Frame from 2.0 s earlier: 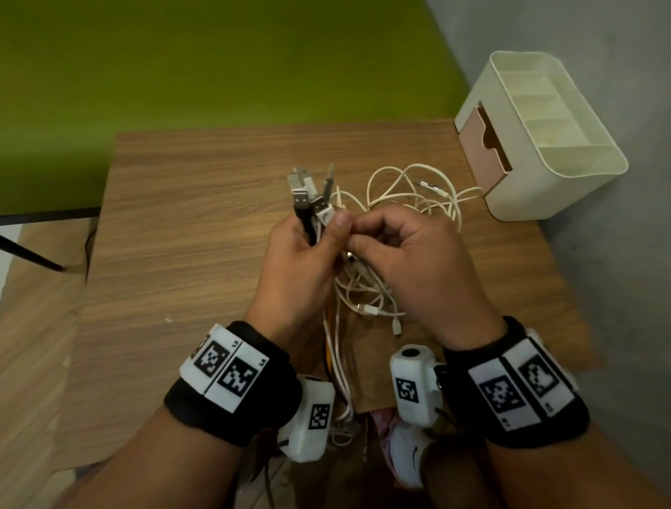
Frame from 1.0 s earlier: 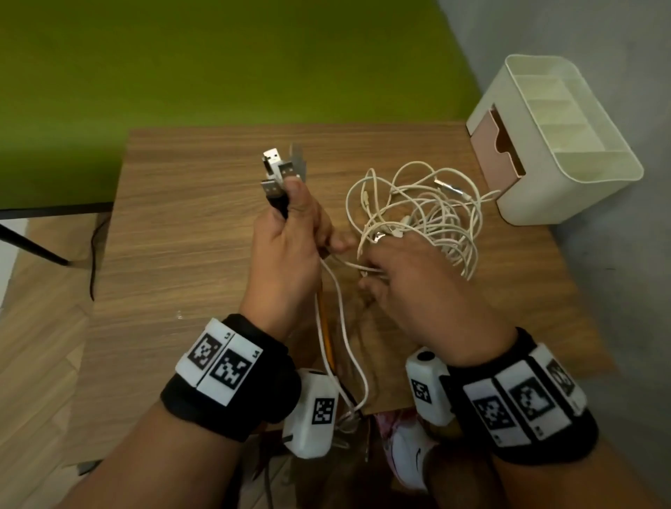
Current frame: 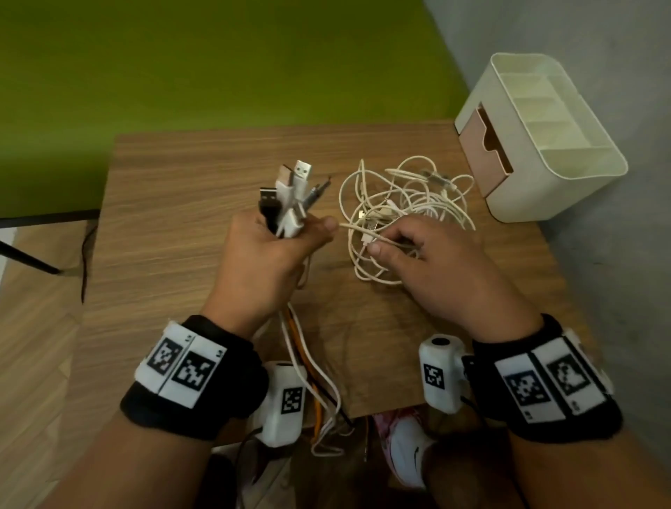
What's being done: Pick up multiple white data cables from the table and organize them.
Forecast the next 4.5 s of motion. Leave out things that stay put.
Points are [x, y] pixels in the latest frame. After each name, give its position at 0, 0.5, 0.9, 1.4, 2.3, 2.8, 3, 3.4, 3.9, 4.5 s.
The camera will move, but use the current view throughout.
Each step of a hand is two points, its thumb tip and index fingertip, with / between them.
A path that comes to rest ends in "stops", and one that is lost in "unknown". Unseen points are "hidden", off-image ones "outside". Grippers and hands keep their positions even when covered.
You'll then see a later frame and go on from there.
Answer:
bundle of USB cables: [287, 210] [329, 239] [261, 203] [255, 203] [255, 202] [311, 215] [255, 202] [335, 217] [327, 201] [268, 180]
tangle of white cables: [404, 215] [404, 215] [380, 230] [375, 244] [382, 252] [374, 263] [369, 253] [368, 272] [392, 249] [380, 245]
left hand: [330, 219]/[321, 237] [354, 249]/[346, 258] [308, 208]/[310, 240] [287, 203]/[287, 190] [290, 197]/[292, 227] [340, 225]/[342, 243] [295, 206]/[306, 223] [358, 234]/[353, 248] [349, 207]/[349, 219] [295, 191]/[300, 213]
right hand: [369, 242]/[377, 253] [364, 243]/[363, 252] [363, 229]/[364, 250] [367, 228]/[363, 237] [397, 216]/[393, 233] [362, 228]/[365, 247] [382, 217]/[381, 239] [364, 234]/[361, 243] [389, 209]/[378, 212] [376, 230]/[374, 231]

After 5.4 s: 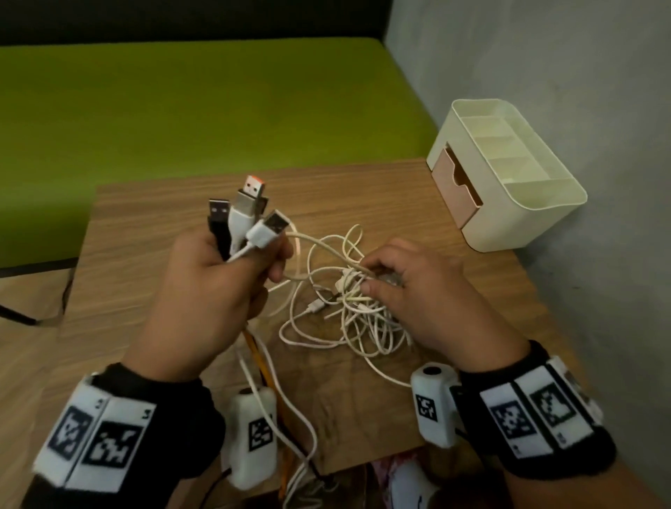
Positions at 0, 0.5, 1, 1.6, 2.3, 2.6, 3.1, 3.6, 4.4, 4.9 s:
bundle of USB cables: [241, 229] [317, 257] [209, 216] [248, 247] [220, 237] [319, 274] [333, 301] hidden outside [298, 467]
tangle of white cables: [354, 299] [353, 312] [348, 274] [355, 306] [358, 307] [354, 326] [378, 297] [382, 283] stops
left hand: [277, 231]/[289, 259] [316, 262]/[333, 257] [261, 217]/[265, 249] [270, 250]/[261, 276] [248, 243]/[253, 264] [321, 273]/[328, 277] [410, 353]/[386, 334] unknown
right hand: [357, 280]/[352, 268] [345, 268]/[330, 262] [363, 265]/[354, 242] [348, 254]/[340, 258] [360, 245]/[353, 257] [351, 245]/[328, 238] [357, 381]/[349, 369] outside outside [333, 442]/[312, 415]

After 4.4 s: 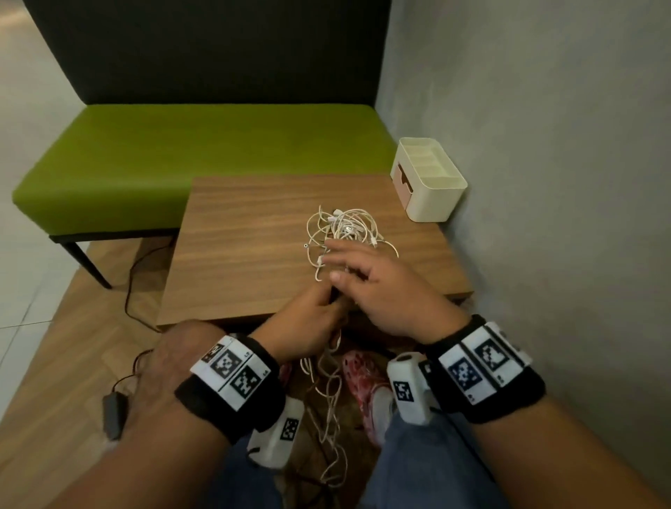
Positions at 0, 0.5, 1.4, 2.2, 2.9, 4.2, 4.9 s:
bundle of USB cables: [333, 299] [300, 265] [302, 196] [307, 207] [306, 194] [304, 204] [292, 210]
tangle of white cables: [345, 233] [345, 233] [345, 233] [345, 233] [345, 233] [362, 211] [361, 217]
left hand: [358, 293]/[366, 294] [303, 267]/[303, 276] [304, 198]/[312, 202] [313, 208]/[316, 217] [318, 198]/[321, 209] [326, 204]/[326, 216] [306, 217]/[304, 224]
right hand: [330, 274]/[317, 250] [316, 253]/[308, 247] [329, 257]/[332, 257] [323, 209]/[322, 210] [313, 217]/[312, 221] [328, 217]/[330, 213] [346, 208]/[345, 219]

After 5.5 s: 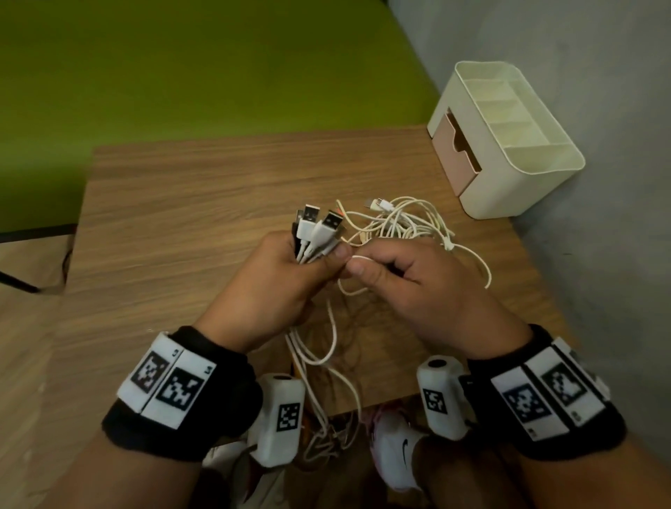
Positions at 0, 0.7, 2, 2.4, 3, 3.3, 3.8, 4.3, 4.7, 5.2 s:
bundle of USB cables: [313, 236] [291, 231] [323, 248] [234, 205] [314, 242] [313, 241] [361, 269] hidden hidden outside
tangle of white cables: [404, 227] [408, 226] [420, 226] [415, 226] [386, 257] [389, 246] [419, 240] stops
left hand: [357, 244]/[341, 272] [329, 237]/[329, 242] [340, 262]/[337, 273] [271, 217]/[279, 239] [336, 254]/[342, 248] [335, 252]/[342, 263] [417, 273]/[418, 299] unknown
right hand: [350, 259]/[342, 274] [350, 272]/[361, 283] [347, 256]/[349, 266] [371, 232]/[369, 257] [360, 223]/[341, 211] [383, 234]/[374, 233] [480, 507]/[483, 498] outside outside outside

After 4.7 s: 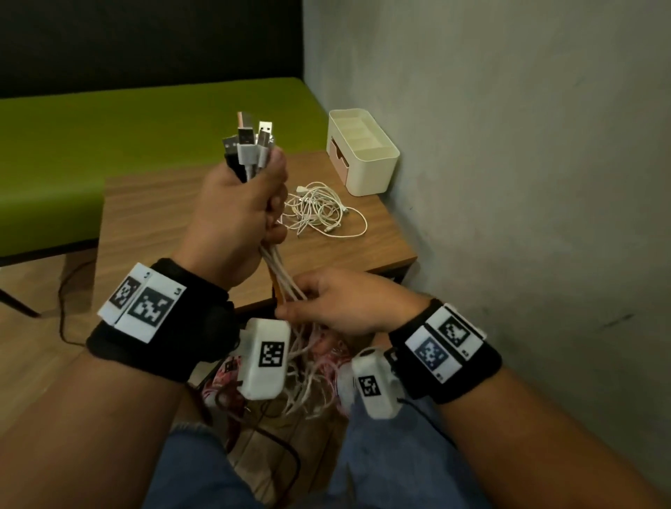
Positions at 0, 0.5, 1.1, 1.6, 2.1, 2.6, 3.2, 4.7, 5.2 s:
bundle of USB cables: [250, 157] [307, 261] [257, 166] [241, 203] [271, 245] [258, 239] [267, 220] [244, 193] [235, 187]
tangle of white cables: [318, 209] [318, 209] [318, 209] [318, 209] [318, 209] [318, 209] [318, 209] [292, 202] [290, 194]
left hand: [281, 152]/[279, 177] [333, 267]/[321, 277] [289, 152]/[282, 183] [269, 193]/[268, 225] [288, 261]/[299, 268] [291, 236]/[282, 249] [281, 236]/[281, 234] [264, 197]/[266, 201] [253, 183]/[262, 186]
right hand: [273, 312]/[279, 315] [304, 238]/[295, 223] [272, 253]/[266, 271] [277, 257]/[284, 204] [264, 241]/[261, 198] [273, 219]/[262, 209] [256, 221]/[256, 199] [286, 166]/[286, 164] [253, 188]/[251, 185]

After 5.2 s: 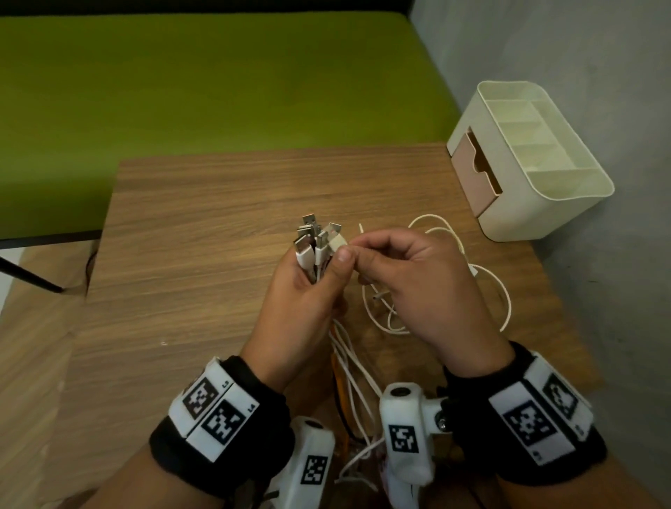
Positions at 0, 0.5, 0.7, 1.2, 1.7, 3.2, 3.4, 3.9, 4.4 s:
bundle of USB cables: [317, 252] [305, 247] [281, 231] [244, 221] [251, 215] [267, 214] [308, 241] [235, 212] [311, 246]
tangle of white cables: [419, 273] [423, 274] [417, 271] [402, 276] [419, 266] [438, 246] [435, 249] [412, 274] [421, 271]
left hand: [353, 249]/[371, 258] [334, 235]/[342, 271] [306, 223]/[306, 251] [268, 206]/[273, 232] [275, 212]/[289, 224] [300, 213]/[304, 219] [343, 252]/[333, 269] [279, 211]/[269, 222] [335, 252]/[334, 248]
right hand: [350, 251]/[346, 245] [333, 269]/[340, 269] [346, 273]/[347, 265] [367, 266]/[375, 279] [393, 245]/[390, 251] [355, 262]/[358, 270] [344, 253]/[342, 263] [367, 237]/[376, 254] [340, 251]/[344, 258]

